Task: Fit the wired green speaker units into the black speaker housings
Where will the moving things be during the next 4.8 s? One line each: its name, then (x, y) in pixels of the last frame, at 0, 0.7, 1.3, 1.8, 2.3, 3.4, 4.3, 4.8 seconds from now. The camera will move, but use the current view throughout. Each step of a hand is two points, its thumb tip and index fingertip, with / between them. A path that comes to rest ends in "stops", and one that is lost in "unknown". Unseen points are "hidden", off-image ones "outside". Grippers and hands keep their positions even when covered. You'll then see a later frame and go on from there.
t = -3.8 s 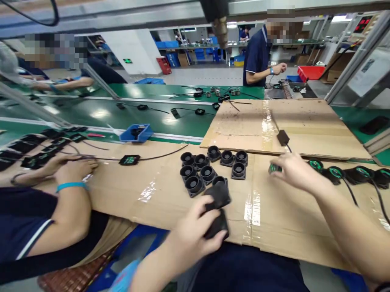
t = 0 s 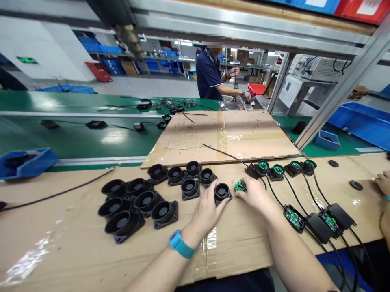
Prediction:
wired green speaker unit: (241, 187) (218, 189) (217, 193) (199, 202) (212, 200) (309, 164) (306, 164) (305, 164)
black speaker housing: (222, 193) (219, 192) (220, 196) (210, 201) (220, 200) (312, 167) (309, 168) (307, 168)
wired green speaker unit: hidden hidden (196, 128) (196, 128) (196, 128) (196, 128) (193, 129) (228, 172)
black speaker housing: (207, 177) (207, 177) (207, 177) (207, 177) (207, 177) (207, 177) (218, 188) (212, 185)
left hand: (225, 197)/(217, 179) (222, 198)/(218, 184) (218, 202)/(222, 188) (206, 202)/(207, 186) (212, 192)/(206, 182) (214, 193)/(216, 180) (222, 195)/(219, 178) (216, 190)/(211, 178)
right hand: (238, 191)/(240, 186) (225, 196)/(225, 180) (220, 200)/(218, 189) (223, 196)/(230, 184) (226, 195)/(231, 185) (315, 160)/(323, 166) (193, 131)/(195, 127) (225, 181)/(231, 170)

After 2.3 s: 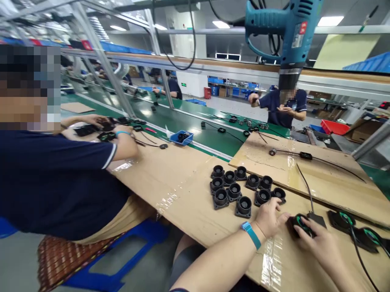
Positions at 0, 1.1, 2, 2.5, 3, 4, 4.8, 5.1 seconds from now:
wired green speaker unit: (302, 222) outside outside stops
black speaker housing: (300, 226) outside outside outside stops
wired green speaker unit: (272, 152) (272, 152) (268, 151) (306, 204) (298, 225) (287, 222) (287, 212) (286, 211)
black speaker housing: (278, 195) (279, 197) (286, 213) (280, 207) (277, 209) (276, 204) (282, 214) (282, 214)
left hand: (287, 214)/(280, 202) (284, 216)/(289, 205) (289, 223)/(290, 205) (284, 214)/(282, 201) (279, 216)/(280, 194) (278, 211)/(277, 195) (285, 220)/(288, 205) (282, 219)/(288, 206)
right hand: (297, 225)/(299, 218) outside (266, 152)/(269, 150) (298, 211)/(309, 204) (295, 228)/(303, 227) (287, 228)/(284, 219) (286, 218)/(285, 204) (284, 216)/(284, 205)

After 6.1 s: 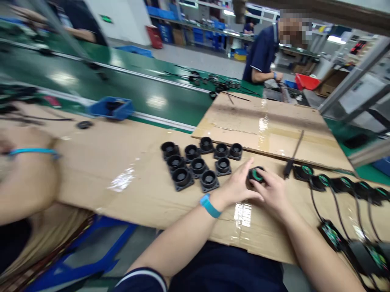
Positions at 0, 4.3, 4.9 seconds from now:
right hand: (253, 180)/(255, 170) (263, 171)/(262, 168) (278, 178)/(278, 174)

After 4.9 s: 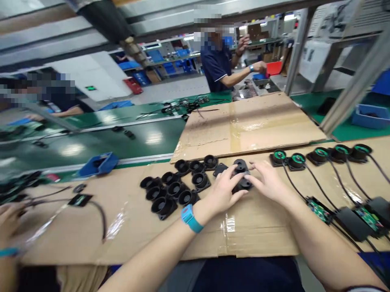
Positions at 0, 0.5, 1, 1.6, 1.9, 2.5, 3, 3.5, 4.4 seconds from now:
black speaker housing: (244, 182) (251, 177) (246, 178) (248, 180) (248, 180) (245, 177) (249, 178) stops
black speaker housing: (221, 171) hidden hidden hidden (225, 177) (225, 178) (223, 178) (223, 177) (227, 206)
left hand: (247, 191)/(247, 174) (229, 181)/(234, 176) (221, 184)/(231, 175) (227, 170)/(236, 163) (225, 170)/(234, 162) (223, 167)/(229, 158) (224, 166)/(229, 158) (221, 166)/(227, 156) (198, 182)/(192, 170)
right hand: (248, 175)/(249, 171) (248, 183)/(251, 179) (240, 170)/(251, 174) (239, 169)/(241, 162) (239, 169)/(240, 165) (239, 178)/(237, 166) (235, 196)/(235, 190) (233, 198)/(236, 195) (215, 214)/(224, 211)

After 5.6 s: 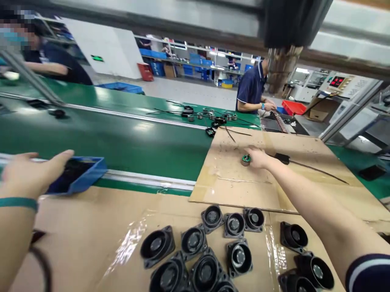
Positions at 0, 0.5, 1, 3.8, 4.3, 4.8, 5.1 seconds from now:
black speaker housing: (297, 284) (297, 284) (297, 284) (297, 284) (297, 284) (297, 284) (283, 290)
black speaker housing: hidden outside outside outside (36, 271) (87, 220) (87, 220)
wired green speaker unit: (246, 160) (315, 177) hidden outside (24, 269) (78, 217) (78, 217)
right hand: (252, 162)/(245, 150) (306, 184)/(305, 164) unknown

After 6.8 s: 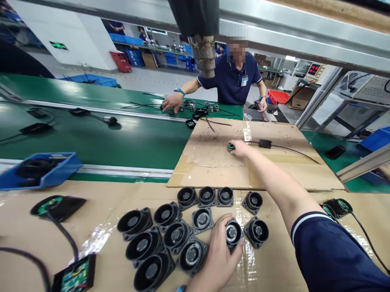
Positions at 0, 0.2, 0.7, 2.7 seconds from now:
black speaker housing: (232, 233) (232, 235) (236, 253) hidden
wired green speaker unit: (232, 147) (236, 153) (303, 263) (249, 278)
left hand: (236, 240)/(231, 218) (237, 240)/(232, 219) (242, 255)/(237, 235) unknown
right hand: (233, 154)/(228, 143) (234, 158)/(234, 150) (306, 286)/(300, 243) outside/(248, 271)

